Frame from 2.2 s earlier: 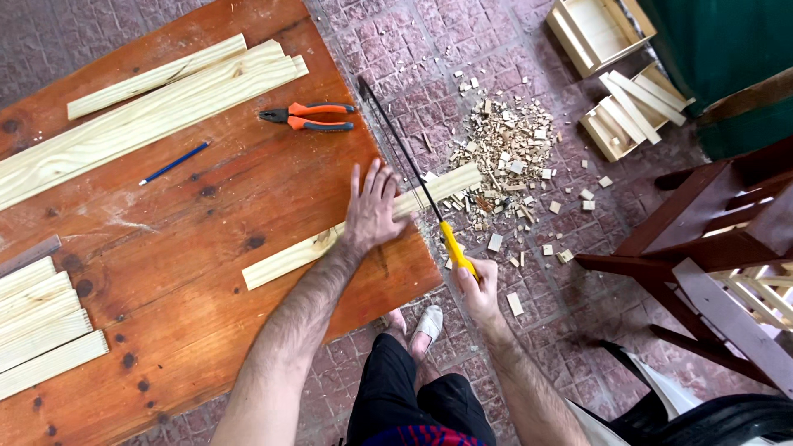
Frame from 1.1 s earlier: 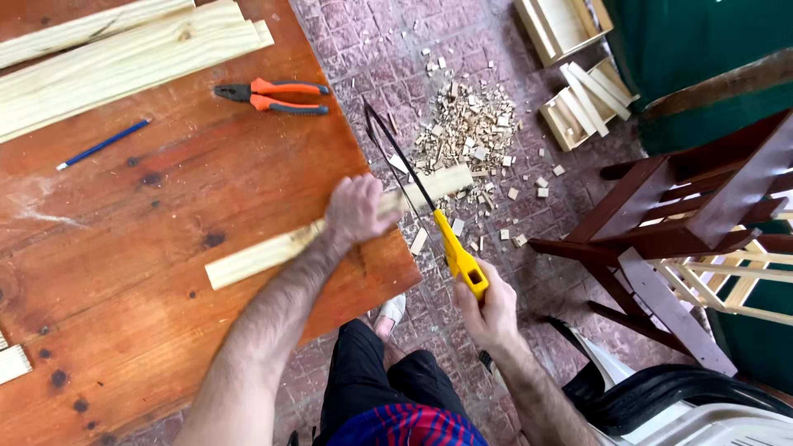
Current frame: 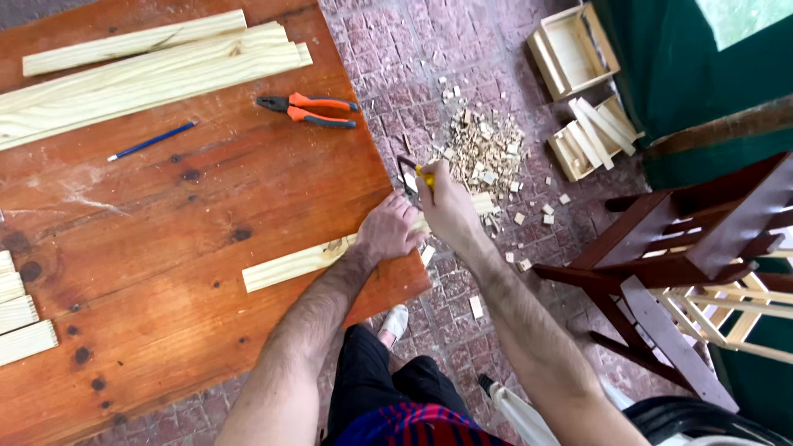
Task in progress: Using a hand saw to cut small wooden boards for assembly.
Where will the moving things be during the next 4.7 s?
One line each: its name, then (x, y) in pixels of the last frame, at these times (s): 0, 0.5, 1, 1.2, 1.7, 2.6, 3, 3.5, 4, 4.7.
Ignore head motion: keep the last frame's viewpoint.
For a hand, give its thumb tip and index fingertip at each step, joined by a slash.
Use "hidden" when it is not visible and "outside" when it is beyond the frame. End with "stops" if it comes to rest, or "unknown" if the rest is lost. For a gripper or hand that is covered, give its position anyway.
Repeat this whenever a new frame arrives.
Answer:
hacksaw with yellow handle: (421, 172) (432, 183) (445, 197) (433, 182) (442, 197) (433, 178) (432, 179) (446, 184) (441, 194) (435, 193)
right hand: (414, 188)/(418, 180) (428, 198)/(432, 186) (442, 221)/(446, 205) (424, 196)/(430, 187) (439, 221)/(443, 205) (438, 202)/(441, 192) (428, 198)/(434, 190) (434, 204)/(439, 192) (440, 220)/(444, 204) (438, 219)/(440, 202)

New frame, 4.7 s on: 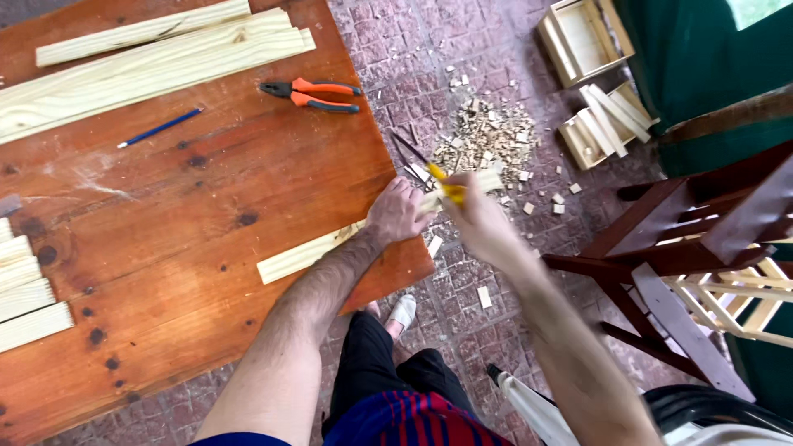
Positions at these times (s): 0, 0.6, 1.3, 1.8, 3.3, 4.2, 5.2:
hacksaw with yellow handle: (434, 170) (452, 181) (450, 195) (438, 191) (410, 161) (418, 155) (402, 149)
short pale wooden board: (351, 233) (350, 233) (349, 230) (330, 223) stops
left hand: (434, 219)/(414, 201) (433, 213)/(415, 195) (433, 217)/(416, 198) (411, 208)/(401, 190) (407, 201)/(399, 178) (406, 200)/(392, 184) (409, 203)/(396, 186)
right hand: (437, 196)/(440, 179) (457, 215)/(461, 195) (462, 244)/(467, 238) (459, 230)/(446, 257) (428, 193)/(427, 224) (437, 178)/(428, 217) (408, 128)/(400, 176)

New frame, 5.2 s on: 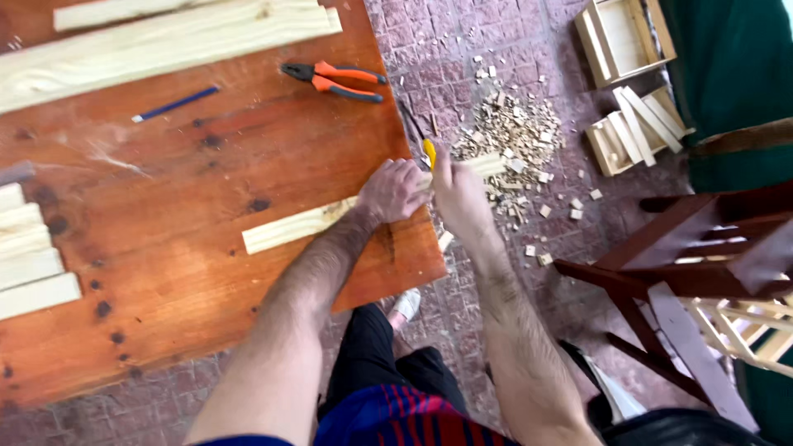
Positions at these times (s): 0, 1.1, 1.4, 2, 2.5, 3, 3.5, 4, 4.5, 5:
hacksaw with yellow handle: (428, 146) (446, 151) (464, 195) (448, 178) (447, 182) (462, 193) (458, 204) (465, 212) stops
left hand: (427, 199)/(416, 181) (424, 200)/(414, 180) (426, 198)/(426, 170) stops
right hand: (436, 124)/(423, 174) (471, 175)/(450, 218) (500, 222)/(471, 264) (474, 202)/(456, 248) (473, 206)/(451, 250) (498, 217)/(474, 268) (476, 242)/(474, 255) (507, 231)/(478, 279) (505, 250)/(476, 286) (497, 249)/(478, 304)

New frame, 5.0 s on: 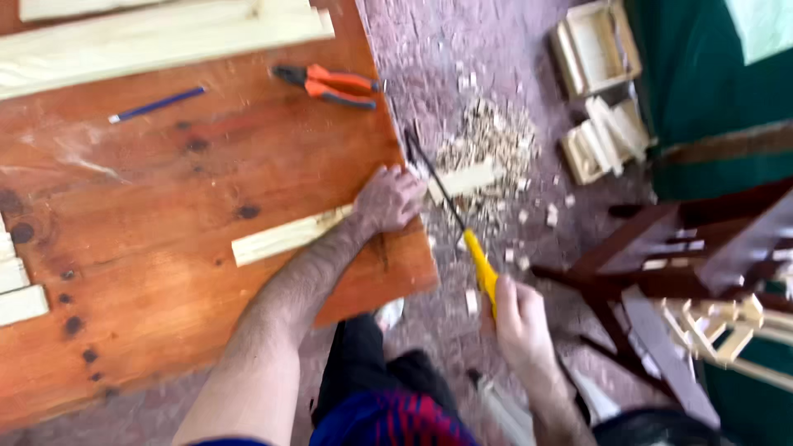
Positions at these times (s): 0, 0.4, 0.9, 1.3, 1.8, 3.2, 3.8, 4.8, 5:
hacksaw with yellow handle: (468, 234) (463, 231) (444, 184) (435, 158) (431, 154) (432, 177) (435, 161) (440, 173) (444, 188)
right hand: (500, 270)/(481, 324) (478, 293)/(478, 294) (449, 224)/(452, 241) (439, 192)/(438, 208) (427, 190)/(431, 203) (435, 218)/(440, 227) (436, 200)/(438, 210) (439, 209)/(438, 222) (446, 222)/(444, 236)

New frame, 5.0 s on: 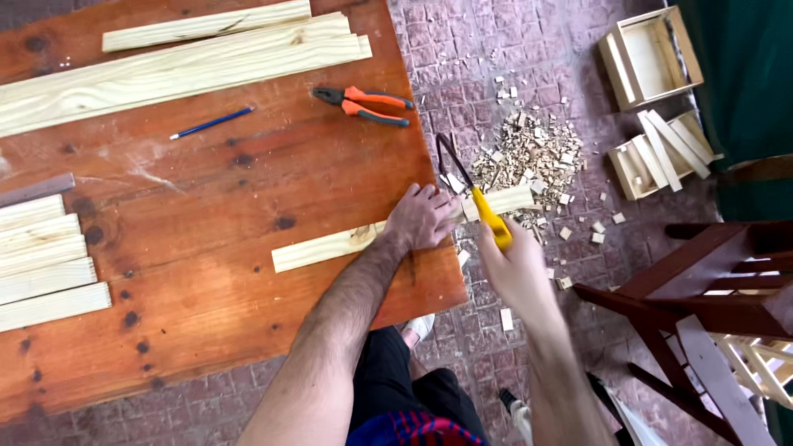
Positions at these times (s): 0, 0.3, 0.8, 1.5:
hacksaw with yellow handle: (476, 192) (478, 190) (491, 200) (482, 177)
right hand: (476, 228)/(474, 241) (482, 218)/(476, 232) (495, 240)/(491, 256) (483, 215)/(480, 238)

